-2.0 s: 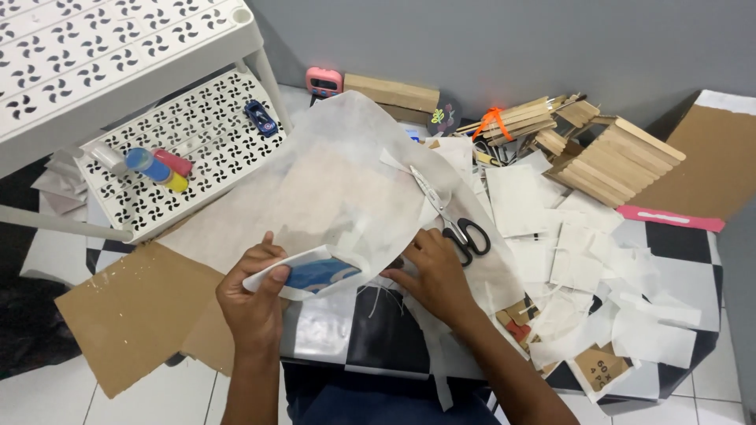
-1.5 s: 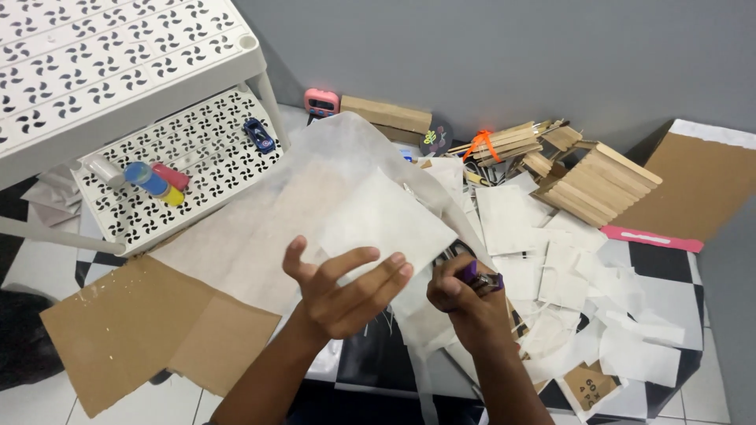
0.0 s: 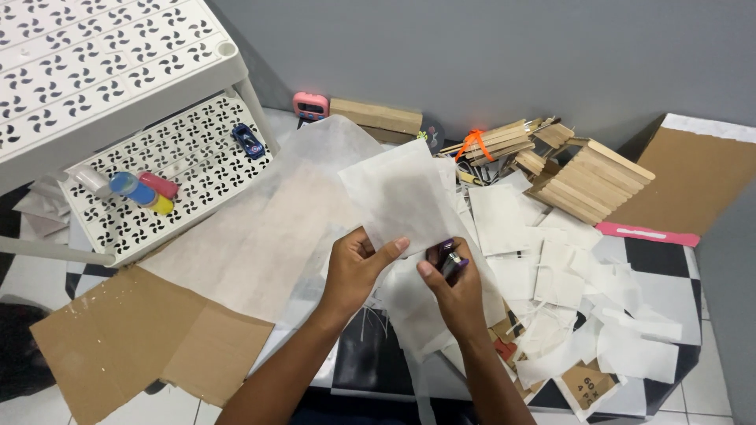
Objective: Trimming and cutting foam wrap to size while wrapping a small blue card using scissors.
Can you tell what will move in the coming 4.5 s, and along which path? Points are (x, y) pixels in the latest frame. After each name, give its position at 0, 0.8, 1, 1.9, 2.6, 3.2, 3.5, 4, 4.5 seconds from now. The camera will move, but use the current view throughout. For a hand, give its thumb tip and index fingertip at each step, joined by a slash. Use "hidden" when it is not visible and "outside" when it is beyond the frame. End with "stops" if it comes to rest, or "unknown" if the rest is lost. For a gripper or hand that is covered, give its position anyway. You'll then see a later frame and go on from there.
blue card wrapped in white foam: (399, 198) (413, 219) (414, 220) (410, 229) (399, 265) (402, 276) (402, 276) (411, 272) (417, 251)
small purple stapler: (446, 260) (429, 272) (428, 270) (475, 262) (464, 267) (462, 277) (455, 281) (456, 281) (464, 269)
left hand: (410, 238)/(401, 243) (414, 258)/(408, 249) (413, 259)/(409, 250) (383, 261)/(383, 260) (404, 266)/(401, 254) (412, 272)/(406, 271) (412, 272)/(407, 270) (424, 277)/(429, 237) (429, 256)/(424, 223)
right hand: (420, 260)/(433, 255) (416, 282)/(424, 261) (416, 283)/(423, 259) (442, 260)/(455, 247) (423, 275)/(435, 260) (432, 269)/(431, 265) (426, 275)/(430, 267) (431, 273)/(430, 271) (436, 263)/(441, 260)

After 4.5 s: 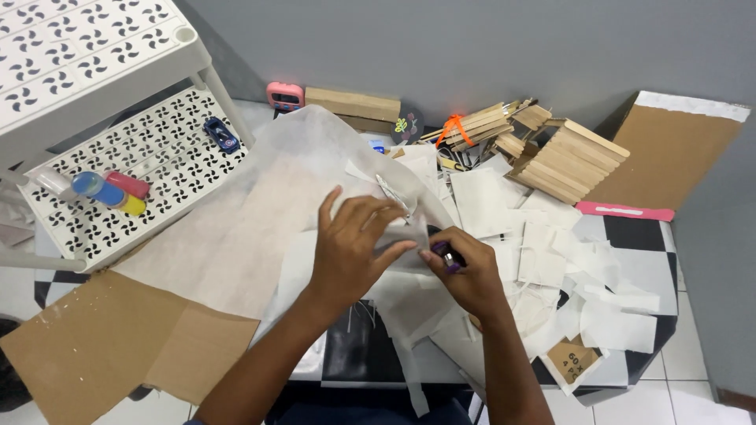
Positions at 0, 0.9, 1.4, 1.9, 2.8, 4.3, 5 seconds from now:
blue card wrapped in white foam: (399, 240) (385, 205) (392, 211) (393, 217) (388, 214) (375, 211) (369, 221)
small purple stapler: (448, 255) (429, 254) (412, 259) (407, 260) (411, 252) (437, 260) (412, 287)
left hand: (412, 245)/(405, 211) (388, 246)/(383, 247) (398, 246)/(393, 243) (396, 250)/(392, 241) (394, 248)/(386, 239) (375, 230)/(359, 206) (391, 249)/(379, 225)
right hand: (419, 251)/(424, 247) (408, 239)/(408, 253) (399, 266)/(405, 248) (395, 269)/(407, 246) (400, 259)/(406, 237) (411, 250)/(415, 247) (405, 257)/(399, 262)

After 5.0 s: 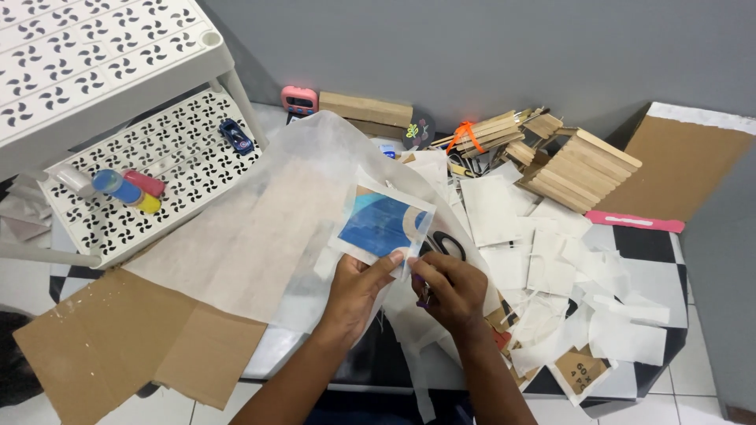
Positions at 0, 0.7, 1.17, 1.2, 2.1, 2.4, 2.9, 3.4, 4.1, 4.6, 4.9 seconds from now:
blue card wrapped in white foam: (383, 224) (396, 232) (398, 283) (399, 284) (411, 304) (409, 302) (405, 291) (394, 274) (420, 236) (403, 265) (397, 270)
small purple stapler: (424, 290) (478, 250) (447, 272) (446, 273) (442, 263) (437, 265) (428, 269) (406, 273) (412, 282) (455, 292) (454, 293)
left hand: (405, 252)/(392, 228) (258, 250)/(319, 203) (415, 278)/(411, 264) (416, 280)/(413, 269) (406, 270)/(406, 264) (407, 270)/(401, 264) (403, 260)/(399, 258) (395, 249)/(396, 245) (389, 248)/(396, 238) (416, 263)/(415, 245) (413, 272)/(412, 261)
right hand: (417, 261)/(411, 265) (449, 245)/(451, 239) (415, 274)/(420, 268) (415, 275)/(419, 269) (409, 267)/(412, 261) (403, 267)/(407, 258) (402, 254)/(411, 257) (399, 251)/(402, 251) (395, 259)/(397, 245) (421, 265)/(422, 262) (418, 272)/(416, 265)

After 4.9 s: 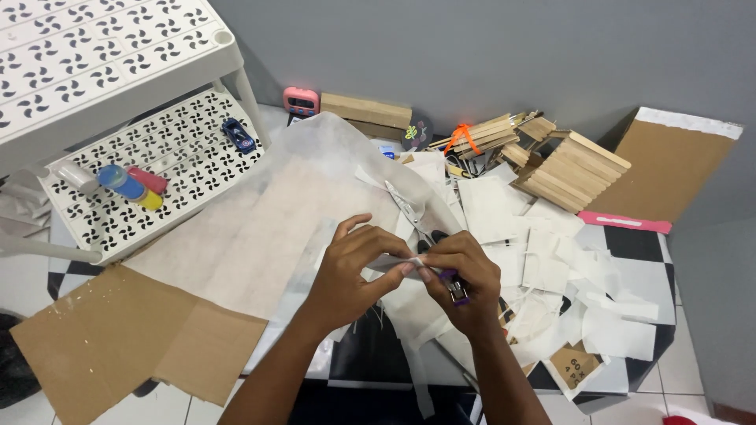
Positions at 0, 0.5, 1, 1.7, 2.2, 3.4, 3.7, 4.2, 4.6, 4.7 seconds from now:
blue card wrapped in white foam: (399, 264) (399, 264) (398, 211) (353, 215) (358, 218) (357, 233) (356, 233) (366, 232) (368, 190) (372, 196)
small purple stapler: (455, 286) (453, 284) (485, 247) (438, 254) (426, 250) (415, 262) (414, 261) (419, 251) (458, 248) (444, 255)
left hand: (415, 266)/(414, 255) (411, 261)/(414, 250) (388, 248)/(307, 196) (398, 250)/(383, 225) (399, 256)/(386, 219) (402, 261)/(389, 228) (403, 271)/(394, 236) (409, 262)/(398, 234) (374, 228)/(365, 206) (381, 233)/(374, 214)
right hand: (420, 265)/(418, 259) (415, 260)/(417, 254) (457, 232)/(456, 235) (408, 243)/(413, 243) (409, 269)/(415, 230) (402, 275)/(415, 246) (402, 272)/(416, 247) (407, 261)/(422, 244) (422, 246)/(436, 232) (408, 251)/(419, 246)

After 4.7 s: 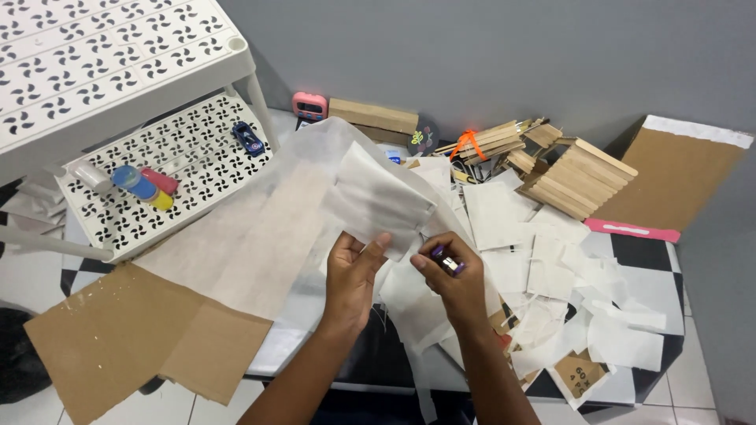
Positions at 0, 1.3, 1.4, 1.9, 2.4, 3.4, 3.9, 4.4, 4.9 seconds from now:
blue card wrapped in white foam: (377, 201) (374, 226) (369, 227) (364, 232) (355, 224) (354, 229) (352, 226) (351, 227) (360, 225)
small purple stapler: (448, 260) (453, 260) (450, 262) (445, 264) (432, 276) (437, 279) (427, 285) (438, 265) (440, 258)
left hand: (386, 237)/(379, 218) (409, 264)/(393, 239) (418, 266)/(395, 234) (413, 264)/(386, 232) (403, 252)/(379, 228) (402, 256)/(384, 235) (398, 245)/(392, 234) (402, 245)/(390, 234) (413, 251)/(404, 232)
right hand: (412, 255)/(423, 250) (429, 250)/(428, 249) (423, 251)/(425, 251) (417, 249)/(421, 250) (406, 250)/(411, 253) (406, 255)/(412, 256) (403, 264)/(403, 257) (410, 252)/(412, 248) (414, 246)/(414, 245)

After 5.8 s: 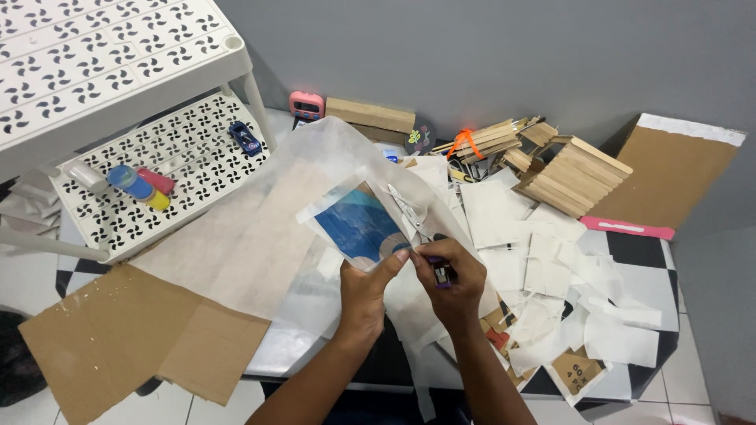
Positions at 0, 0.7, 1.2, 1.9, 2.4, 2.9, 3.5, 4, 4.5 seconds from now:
blue card wrapped in white foam: (357, 224) (357, 222) (357, 223) (359, 224) (369, 219) (393, 213) (424, 209) (411, 189) (411, 199)
small purple stapler: (441, 272) (427, 279) (423, 282) (441, 267) (446, 265) (429, 286) (429, 298) (443, 268) (447, 265)
left hand: (408, 251)/(384, 227) (402, 245)/(394, 242) (401, 244)/(392, 238) (412, 250)/(410, 237) (410, 246)/(400, 230) (423, 252)/(412, 255) (415, 251)/(409, 255) (409, 246)/(406, 249) (412, 252)/(405, 247)
right hand: (411, 251)/(418, 249) (408, 259)/(408, 258) (402, 262)/(403, 260) (415, 256)/(414, 255) (422, 250)/(422, 250) (417, 253)/(420, 255) (413, 272)/(417, 269) (418, 256)/(421, 257) (421, 257)/(424, 258)

